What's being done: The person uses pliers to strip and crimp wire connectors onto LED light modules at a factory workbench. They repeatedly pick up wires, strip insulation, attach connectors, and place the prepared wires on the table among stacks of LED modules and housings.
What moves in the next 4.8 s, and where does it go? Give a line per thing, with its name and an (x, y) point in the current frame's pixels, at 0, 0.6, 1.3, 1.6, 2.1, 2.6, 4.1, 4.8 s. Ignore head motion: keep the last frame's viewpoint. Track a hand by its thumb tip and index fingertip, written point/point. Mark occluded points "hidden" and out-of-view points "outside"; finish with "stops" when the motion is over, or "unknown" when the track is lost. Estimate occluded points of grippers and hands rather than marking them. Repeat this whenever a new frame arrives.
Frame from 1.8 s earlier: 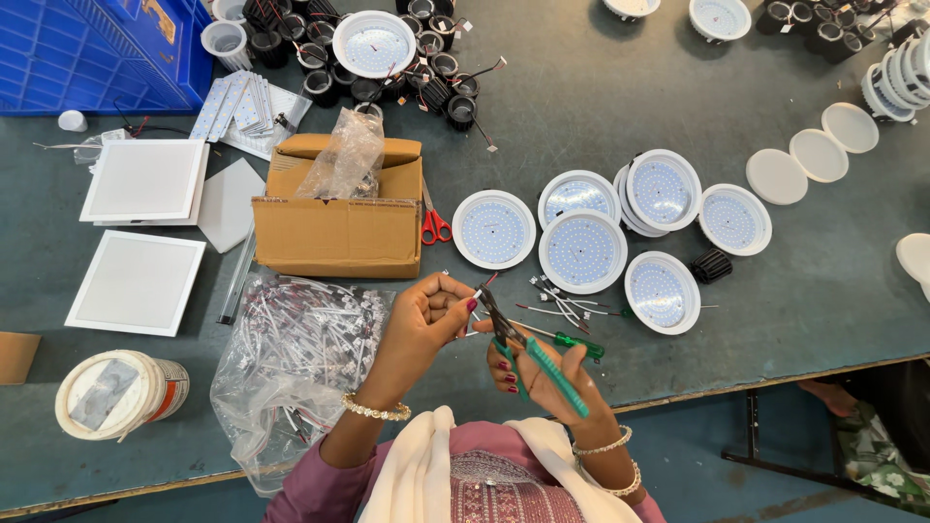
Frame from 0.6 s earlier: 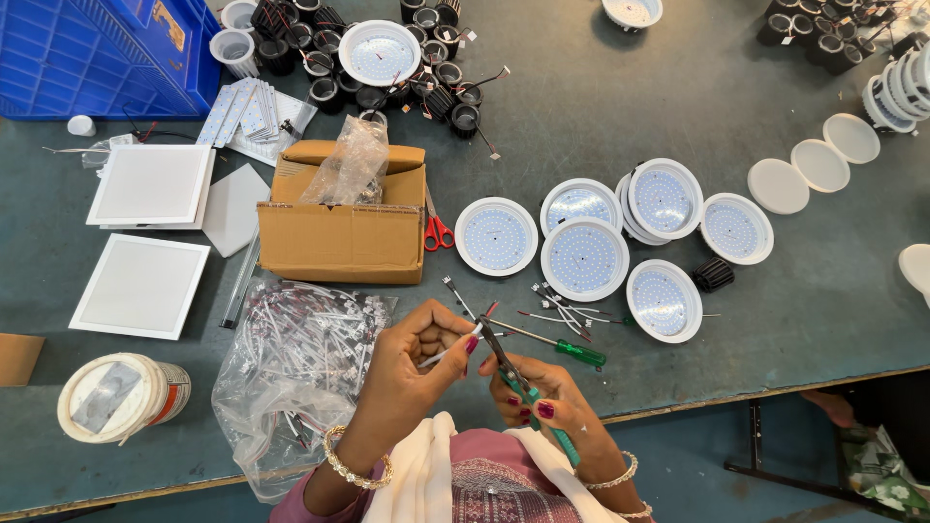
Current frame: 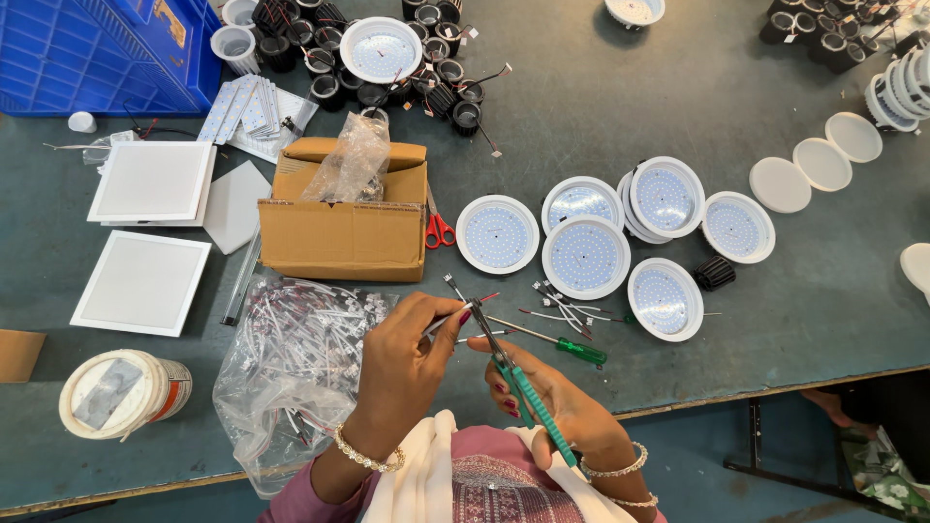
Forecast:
green-handled wire stripping pliers: (511, 378) (521, 383) (516, 385) (497, 359) (455, 330) (454, 350) (471, 322) (471, 322)
short white connector wire: (448, 320) (456, 331) (455, 338) (439, 308) (405, 318) (389, 329) (480, 358) (414, 263)
left hand: (460, 316)/(458, 310) (464, 325)/(470, 332) (461, 330)/(468, 339) (445, 308)/(451, 310) (422, 305)/(426, 310) (406, 299)/(414, 304) (460, 334)/(460, 368) (423, 279)/(435, 293)
right hand: (540, 459)/(470, 344) (567, 405)/(483, 373) (542, 402)/(481, 375) (501, 361)/(469, 345) (449, 356)/(438, 333) (453, 372)/(458, 340) (507, 344)/(487, 374) (467, 327)/(461, 325)

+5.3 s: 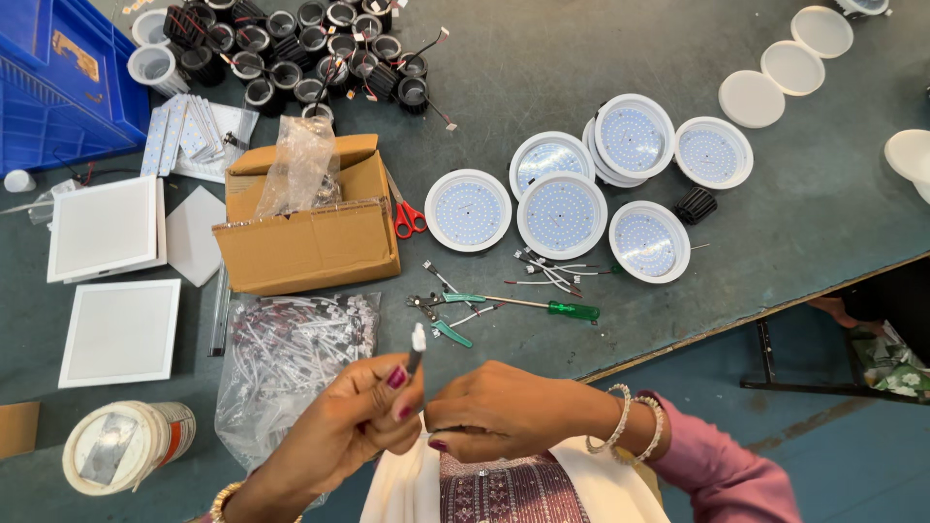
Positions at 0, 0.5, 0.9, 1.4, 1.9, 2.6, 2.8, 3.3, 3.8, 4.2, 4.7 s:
short white connector wire: (414, 363) (434, 396) (333, 256) (360, 330) (137, 326) (474, 299) (558, 273) (553, 271) (591, 262) (580, 269) (530, 276)
left hand: (391, 367)/(389, 407) (401, 394)/(395, 439) (332, 278)/(360, 284) (347, 350)/(339, 386) (186, 327)/(211, 315) (457, 305)/(458, 285) (434, 309)/(438, 295) (403, 315)/(406, 305) (381, 318)/(384, 311) (376, 319)/(383, 311) (420, 320)/(422, 317)
right hand: (446, 446)/(444, 432) (454, 456)/(438, 448) (388, 320)/(390, 339) (399, 424)/(389, 413) (561, 270)/(548, 274) (501, 314)/(491, 301) (563, 285)/(564, 276) (561, 275)/(565, 272) (590, 276)/(588, 277) (584, 283)/(577, 283) (529, 295)/(531, 279)

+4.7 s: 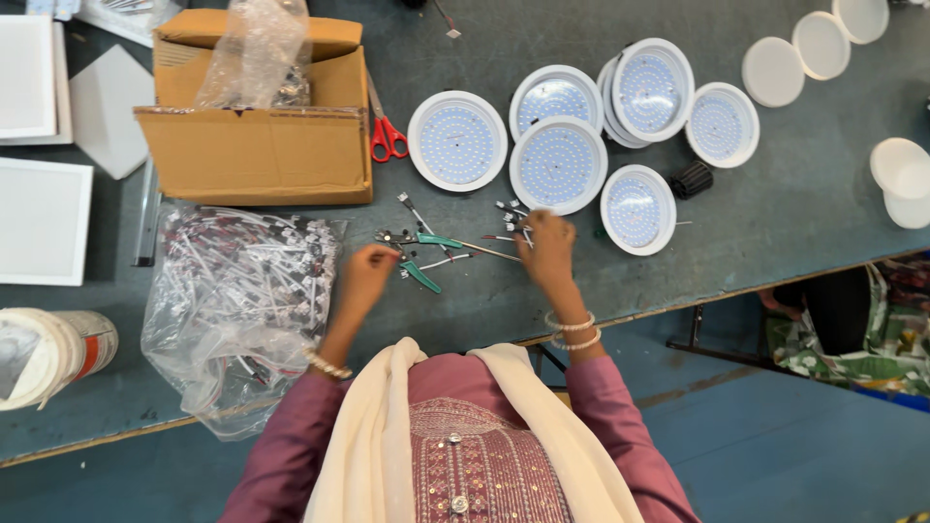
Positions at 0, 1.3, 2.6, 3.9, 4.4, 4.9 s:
green-handled wire stripping pliers: (416, 254) (478, 247) (497, 349) (498, 359) (497, 361) (486, 364)
short white connector wire: (439, 263) (445, 262) (451, 278) (418, 318) (418, 319) (422, 308)
left hand: (391, 252)/(394, 249) (438, 272)/(431, 254) (441, 293)/(452, 275) (436, 318)/(448, 292) (434, 321)/(447, 292) (439, 306)/(435, 292)
right hand: (516, 242)/(522, 226) (470, 242)/(461, 224) (509, 424)/(464, 292) (529, 362)/(459, 322) (522, 365)/(464, 326) (503, 367)/(455, 324)

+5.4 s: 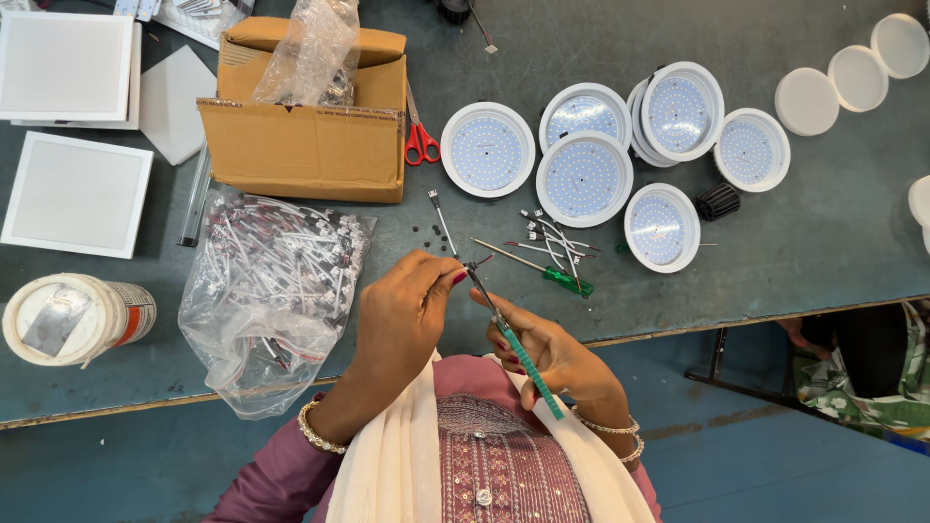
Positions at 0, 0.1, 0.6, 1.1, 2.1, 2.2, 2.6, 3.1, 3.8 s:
green-handled wire stripping pliers: (509, 334) (510, 334) (524, 338) (518, 341) (519, 336) (519, 335) (514, 335) (531, 331) (543, 304)
short white connector wire: (453, 276) (453, 276) (456, 283) (454, 285) (451, 282) (449, 282) (451, 280) (434, 288) (434, 248)
left hand: (454, 272)/(456, 265) (452, 272)/(456, 267) (457, 280)/(462, 279) (460, 284)/(465, 286) (453, 276)/(460, 280) (452, 275)/(459, 280) (458, 279)/(463, 277) (461, 281)/(459, 275) (453, 248)/(455, 239)
right hand: (515, 409)/(473, 293) (520, 402)/(472, 293) (572, 352)/(477, 313) (536, 362)/(480, 323) (530, 368)/(471, 309) (529, 347)/(472, 309) (498, 363)/(482, 291) (535, 414)/(497, 284) (530, 330)/(524, 259)

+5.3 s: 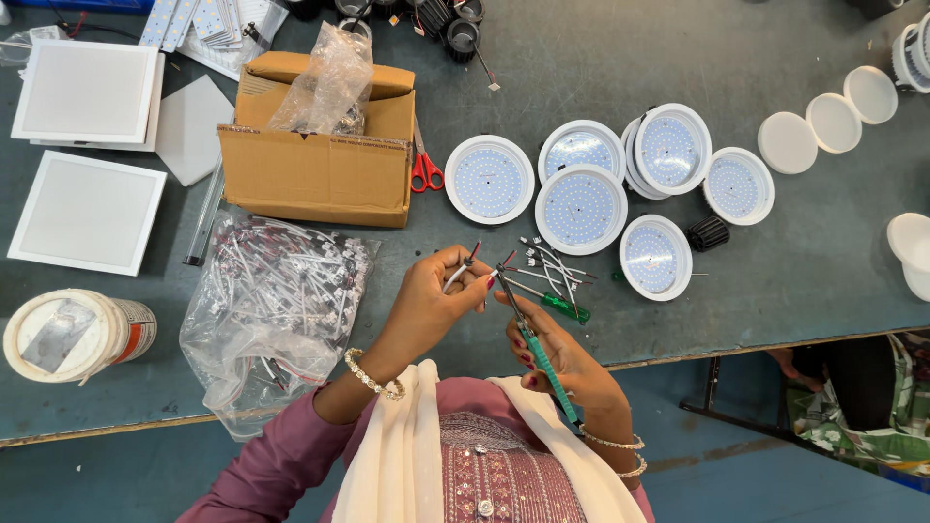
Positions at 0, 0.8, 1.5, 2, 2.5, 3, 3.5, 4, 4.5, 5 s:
green-handled wire stripping pliers: (533, 344) (539, 340) (533, 348) (530, 347) (523, 347) (525, 346) (519, 347) (518, 346) (510, 341) (512, 304)
short white connector wire: (456, 275) (456, 280) (454, 297) (458, 298) (455, 291) (436, 321) (436, 320) (437, 320) (424, 312) (390, 286)
short white connector wire: (481, 283) (483, 292) (486, 301) (479, 289) (473, 282) (460, 286) (459, 286) (459, 286) (449, 274) (421, 256)
left hand: (487, 282)/(489, 277) (487, 287)/(485, 290) (488, 300)/(480, 303) (481, 294)/(481, 278) (459, 284)/(471, 275) (469, 277)/(476, 291) (466, 277)/(475, 294) (465, 280)/(476, 291) (454, 270)/(464, 282) (427, 250)/(436, 252)
right hand: (518, 391)/(499, 297) (596, 359)/(497, 308) (559, 370)/(500, 321) (539, 342)/(494, 306) (547, 415)/(484, 304) (580, 368)/(482, 312) (540, 362)/(483, 318) (529, 364)/(481, 319) (500, 368)/(477, 302) (491, 360)/(501, 273)

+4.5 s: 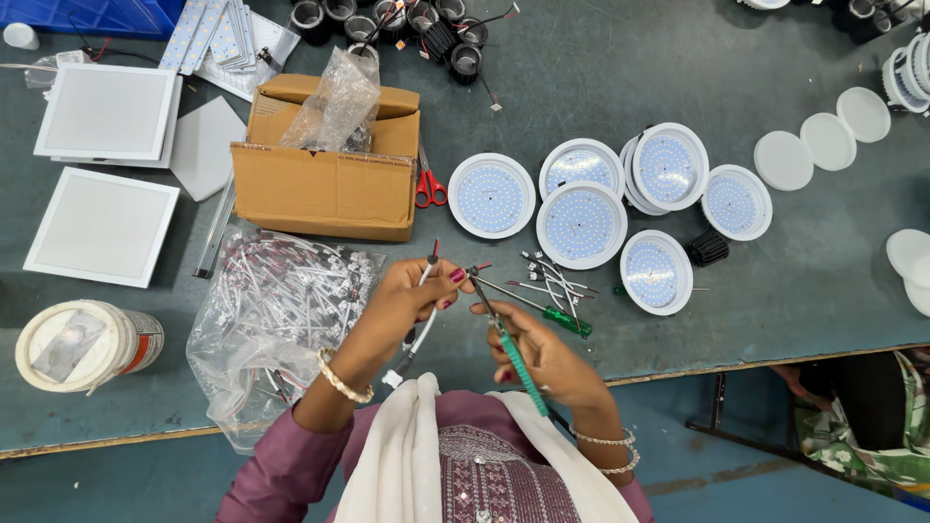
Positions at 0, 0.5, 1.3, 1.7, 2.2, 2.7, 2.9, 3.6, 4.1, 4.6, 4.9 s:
green-handled wire stripping pliers: (509, 346) (512, 312) (463, 300) (479, 323) stops
short white connector wire: (426, 320) (393, 294) (417, 310) (431, 298) (453, 279) (452, 285) (452, 288) (450, 295) (384, 243) (454, 271) (444, 335)
short white connector wire: (450, 283) (423, 265) (456, 295) (470, 299) (453, 214) (497, 349) (490, 334) (472, 296) (441, 282) (438, 221) (456, 276)
left hand: (455, 279)/(465, 291) (429, 259)/(438, 262) (466, 294)/(469, 299) (471, 302)/(467, 318) (448, 225)/(481, 230) (459, 377)/(446, 390) (303, 344)/(304, 368) (466, 302)/(467, 290) (392, 236)/(402, 248) (439, 231)/(455, 242) (452, 270)/(443, 291)
right hand: (500, 374)/(478, 311) (493, 369)/(502, 284) (466, 302)/(466, 270) (501, 327)/(498, 292) (483, 262)/(472, 271) (500, 433)/(490, 418) (702, 352)/(692, 374) (471, 311)/(472, 288) (485, 300)/(490, 329) (473, 269)/(462, 285) (475, 349)/(491, 356)

